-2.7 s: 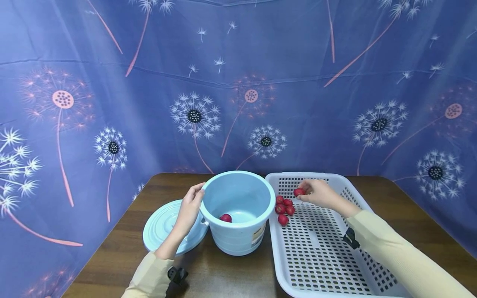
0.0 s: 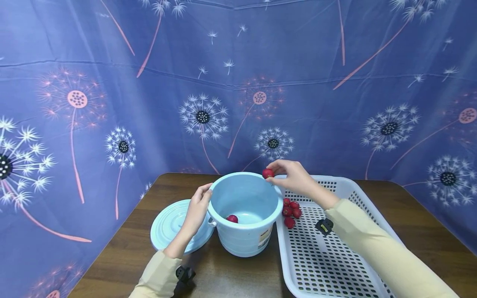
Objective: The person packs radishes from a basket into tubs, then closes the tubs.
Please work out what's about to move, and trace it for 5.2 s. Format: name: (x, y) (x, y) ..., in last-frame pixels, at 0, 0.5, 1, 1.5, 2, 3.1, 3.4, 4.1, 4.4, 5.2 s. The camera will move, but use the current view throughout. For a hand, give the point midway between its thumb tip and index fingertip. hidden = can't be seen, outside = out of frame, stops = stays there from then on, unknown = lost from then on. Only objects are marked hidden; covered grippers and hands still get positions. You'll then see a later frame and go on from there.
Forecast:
red radish: (268, 174) (257, 177) (246, 182) (237, 184) (232, 184) (232, 192) (233, 194) (232, 194) (232, 194) (251, 215)
right hand: (271, 176) (260, 180) (248, 185) (239, 187) (234, 187) (234, 194) stops

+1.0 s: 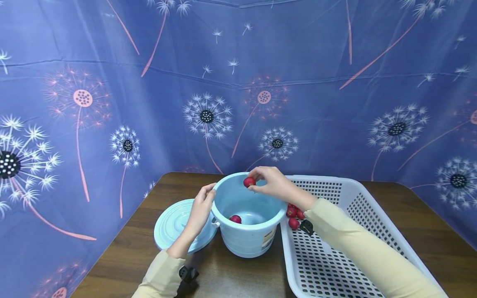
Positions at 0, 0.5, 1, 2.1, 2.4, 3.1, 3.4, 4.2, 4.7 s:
red radish: (250, 182) (240, 184) (235, 184) (236, 192) (236, 194) (235, 194) (235, 194) (255, 215) (255, 215)
right hand: (252, 185) (243, 187) (237, 188) (238, 194) stops

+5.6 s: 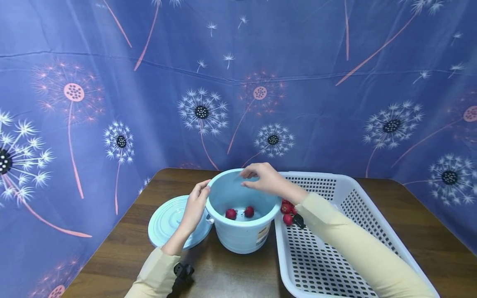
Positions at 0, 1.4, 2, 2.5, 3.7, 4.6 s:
right hand: (245, 182) (293, 185) (298, 195) (299, 206) (302, 215) (301, 215)

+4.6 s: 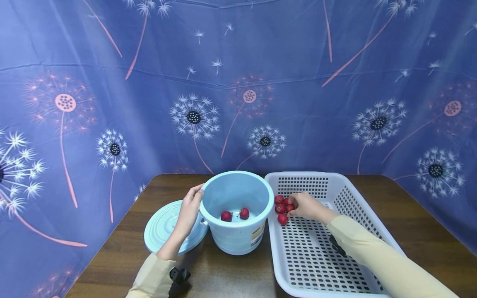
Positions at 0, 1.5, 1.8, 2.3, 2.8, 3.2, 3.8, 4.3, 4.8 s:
red radish: (290, 208) (287, 190) (286, 185) (284, 176) (273, 174) (262, 175) (248, 177) (239, 180) (230, 182)
right hand: (294, 213) (291, 194) (291, 189) (287, 178) (277, 176) (266, 176) (252, 178) (241, 183) (233, 184)

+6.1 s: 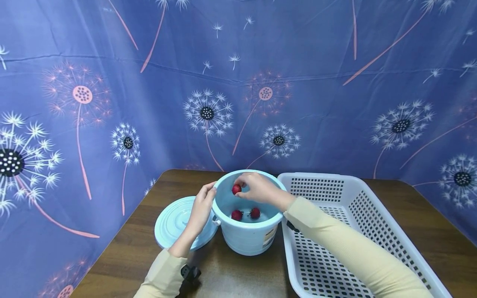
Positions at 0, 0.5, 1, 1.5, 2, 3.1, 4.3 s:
red radish: (236, 190) (238, 192) (239, 193) (239, 193) (240, 214) stops
right hand: (238, 192) (240, 195) (240, 196) (241, 196) (243, 197) (240, 196) (278, 173)

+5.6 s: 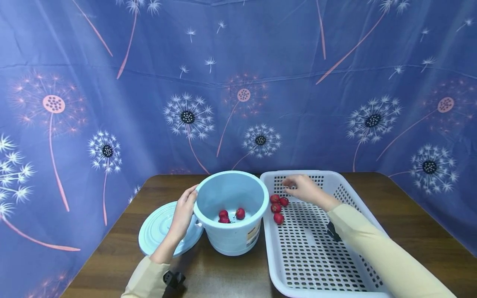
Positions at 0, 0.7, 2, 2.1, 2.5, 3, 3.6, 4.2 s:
red radish: (284, 201) (284, 201) (285, 203) (285, 202) (285, 204) (286, 195) (285, 189) (283, 180)
right hand: (288, 189) (289, 198) (290, 207) (290, 207) (291, 207) (292, 199) (290, 192) (288, 183)

